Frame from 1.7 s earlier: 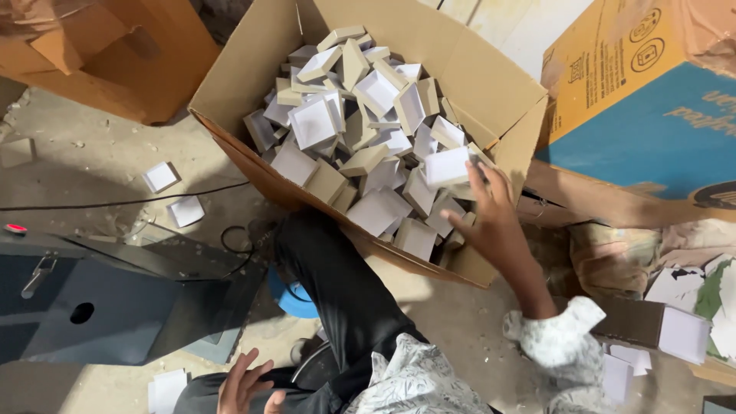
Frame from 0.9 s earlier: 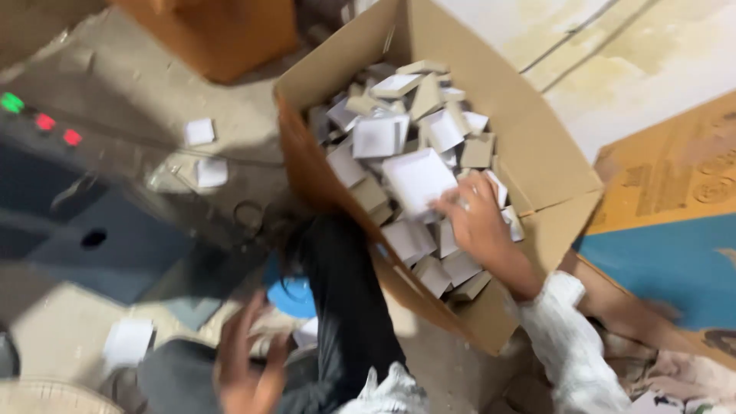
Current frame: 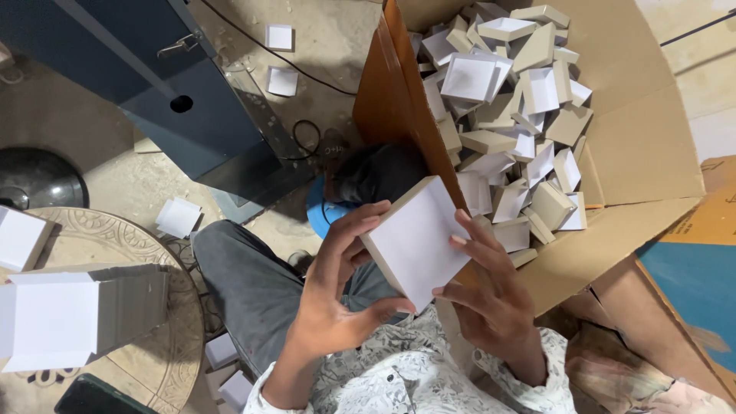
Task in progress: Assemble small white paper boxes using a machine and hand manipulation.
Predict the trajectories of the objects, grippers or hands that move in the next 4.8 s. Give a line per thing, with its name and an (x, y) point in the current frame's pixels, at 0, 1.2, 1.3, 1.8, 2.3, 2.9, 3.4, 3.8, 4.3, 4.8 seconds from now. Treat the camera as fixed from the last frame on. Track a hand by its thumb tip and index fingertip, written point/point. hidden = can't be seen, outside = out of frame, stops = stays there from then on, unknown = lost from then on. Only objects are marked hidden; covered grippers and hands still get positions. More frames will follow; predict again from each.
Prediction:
small white paper box: (419, 243) (391, 242) (389, 242) (366, 246) (374, 269) (428, 231) (554, 181) hidden hidden hidden
small white paper box: (52, 321) (52, 321) (52, 321) (52, 321) (52, 321) (52, 321) (52, 321) (34, 321) (10, 188) outside
left hand: (411, 313)/(376, 219) (410, 298)/(351, 216) (410, 297)/(350, 215) (384, 286)/(337, 214) (326, 316)/(308, 218) (323, 295)/(294, 219) (120, 333)/(115, 329) (118, 316)/(112, 308) (12, 193)/outside outside
right hand: (432, 291)/(438, 291) (429, 273)/(439, 204) (429, 274)/(439, 204) (424, 266)/(439, 199) (430, 268)/(417, 231) (481, 247)/(470, 216) (480, 196)/(495, 166) (325, 192)/(319, 160) (167, 166)/(142, 101) (122, 63)/(110, 45)

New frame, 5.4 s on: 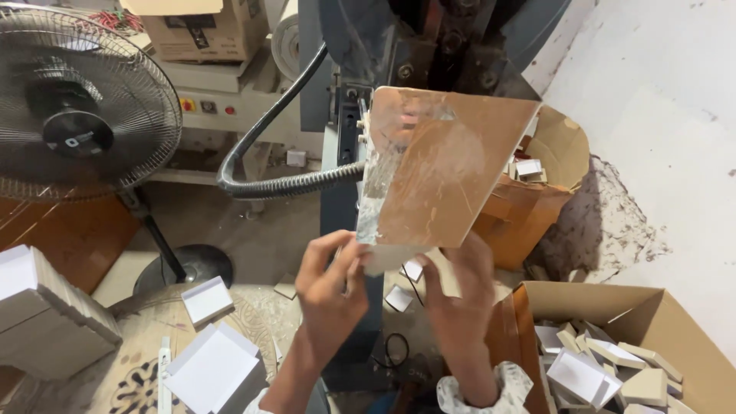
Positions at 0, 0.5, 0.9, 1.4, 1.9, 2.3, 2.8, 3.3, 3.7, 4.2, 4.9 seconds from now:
small white paper box: (393, 250) (386, 254) (383, 255) (391, 263) (393, 261) (385, 248) (384, 247) (380, 380) outside hidden hidden
left hand: (364, 256)/(365, 242) (356, 253)/(358, 233) (349, 255)/(357, 233) (363, 265)/(373, 248) (360, 259)/(362, 243) (347, 250)/(352, 226) (355, 257)/(347, 225) outside/(339, 303) outside/(335, 339) (231, 393)/(228, 392) (225, 397)/(224, 384)
right hand: (421, 259)/(444, 236) (410, 259)/(415, 241) (419, 259)/(434, 233) (410, 267)/(415, 242) (422, 260)/(454, 232) (422, 260)/(440, 241) (417, 258)/(431, 231) outside/(409, 411) outside/(453, 348) unknown

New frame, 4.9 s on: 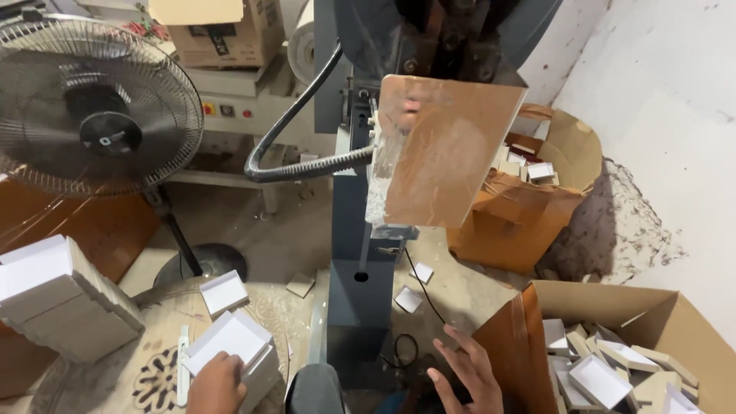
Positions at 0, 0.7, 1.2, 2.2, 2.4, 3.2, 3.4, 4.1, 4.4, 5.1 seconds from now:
small white paper box: (228, 344) (390, 280) (393, 246) (395, 244) (391, 244) (391, 244) (403, 240) (393, 244) (400, 280) (440, 369)
left hand: (240, 384)/(239, 372) (350, 277)/(351, 256) (359, 243)/(372, 225) (362, 242)/(366, 222) (371, 249)/(378, 234) (357, 244)/(364, 224) (385, 260)/(398, 244) (363, 242)/(368, 220) (380, 328)/(349, 233) (365, 409)/(333, 300)
right hand: (434, 370)/(438, 345) (413, 300)/(422, 264) (423, 259)/(425, 253) (421, 253)/(421, 237) (421, 255)/(425, 229) (418, 248)/(420, 227) (425, 259)/(431, 227) (415, 249)/(421, 226) (426, 313)/(415, 296) outside/(504, 338)

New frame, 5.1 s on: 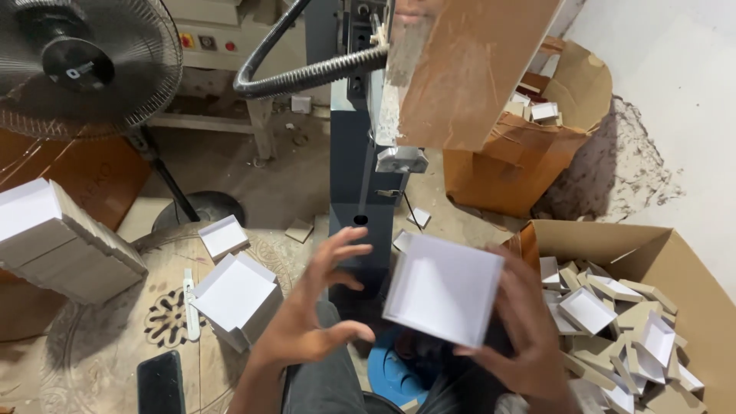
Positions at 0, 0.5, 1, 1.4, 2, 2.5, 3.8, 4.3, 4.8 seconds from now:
small white paper box: (444, 290) (581, 318) hidden hidden hidden hidden hidden hidden (587, 313)
small white paper box: (233, 292) (233, 287) (405, 191) (395, 178) (417, 166) (395, 174) (402, 175) (399, 165) (393, 261)
left hand: (368, 329)/(334, 227) (247, 316)/(249, 308) (367, 185)/(364, 157) (361, 171)/(373, 150) (382, 180)/(398, 163) (370, 173)/(373, 147) (373, 169)/(378, 146) (378, 180)/(360, 142) (367, 315)/(345, 203)
right hand: (465, 346)/(505, 262) (493, 333)/(513, 312) (416, 209)/(439, 172) (417, 185)/(421, 178) (427, 193)/(443, 159) (420, 181)/(424, 153) (428, 180)/(434, 151) (422, 188)/(426, 160) (410, 302)/(401, 297)

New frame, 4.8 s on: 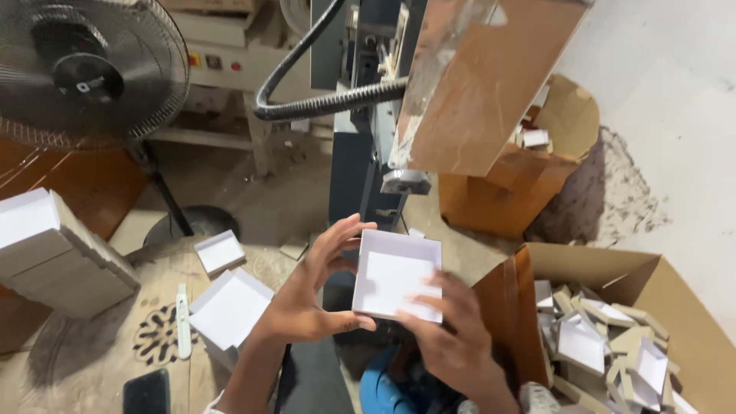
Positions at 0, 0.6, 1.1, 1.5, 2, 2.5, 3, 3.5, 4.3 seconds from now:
small white paper box: (398, 276) (441, 300) (451, 303) (452, 312) (441, 310) (433, 311) (439, 287) (450, 305) (419, 266)
left hand: (371, 330)/(353, 217) (390, 364)/(383, 237) (397, 371)/(390, 246) (399, 384)/(382, 242) (395, 383)/(377, 246) (391, 384)/(381, 256) (455, 353)/(447, 289) (407, 337)/(447, 315) (399, 328)/(397, 324)
right hand: (413, 318)/(404, 313) (460, 367)/(480, 266) (461, 369)/(476, 271) (462, 376)/(488, 275) (457, 376)/(481, 277) (455, 375)/(474, 283) (442, 329)/(445, 290) (462, 340)/(458, 311) (449, 300)/(439, 258)

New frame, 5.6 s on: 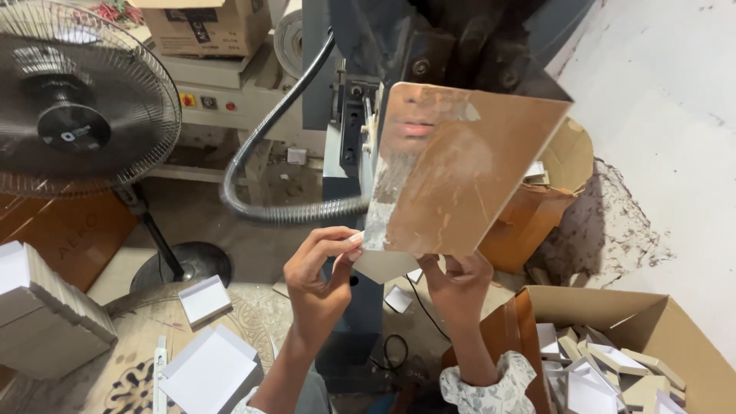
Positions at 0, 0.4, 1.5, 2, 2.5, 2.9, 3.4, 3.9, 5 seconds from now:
small white paper box: (385, 259) (376, 264) outside outside outside outside hidden hidden hidden
small white paper box: (207, 369) (207, 369) (207, 369) (207, 369) (218, 364) (378, 370) (396, 268) (409, 266) (398, 272)
left hand: (356, 253)/(359, 240) (339, 259)/(338, 251) outside/(363, 348) (241, 388)/(236, 386) (226, 396)/(227, 388) (331, 344)/(326, 337) (359, 250)/(366, 236) (381, 268)/(384, 254) (359, 259)/(370, 240)
right hand: (423, 253)/(428, 243) (412, 245)/(423, 225) outside/(507, 375) outside/(610, 401) (455, 411)/(463, 377) (396, 382)/(402, 335) (420, 268)/(429, 254) (423, 276)/(429, 251) (427, 264)/(438, 240)

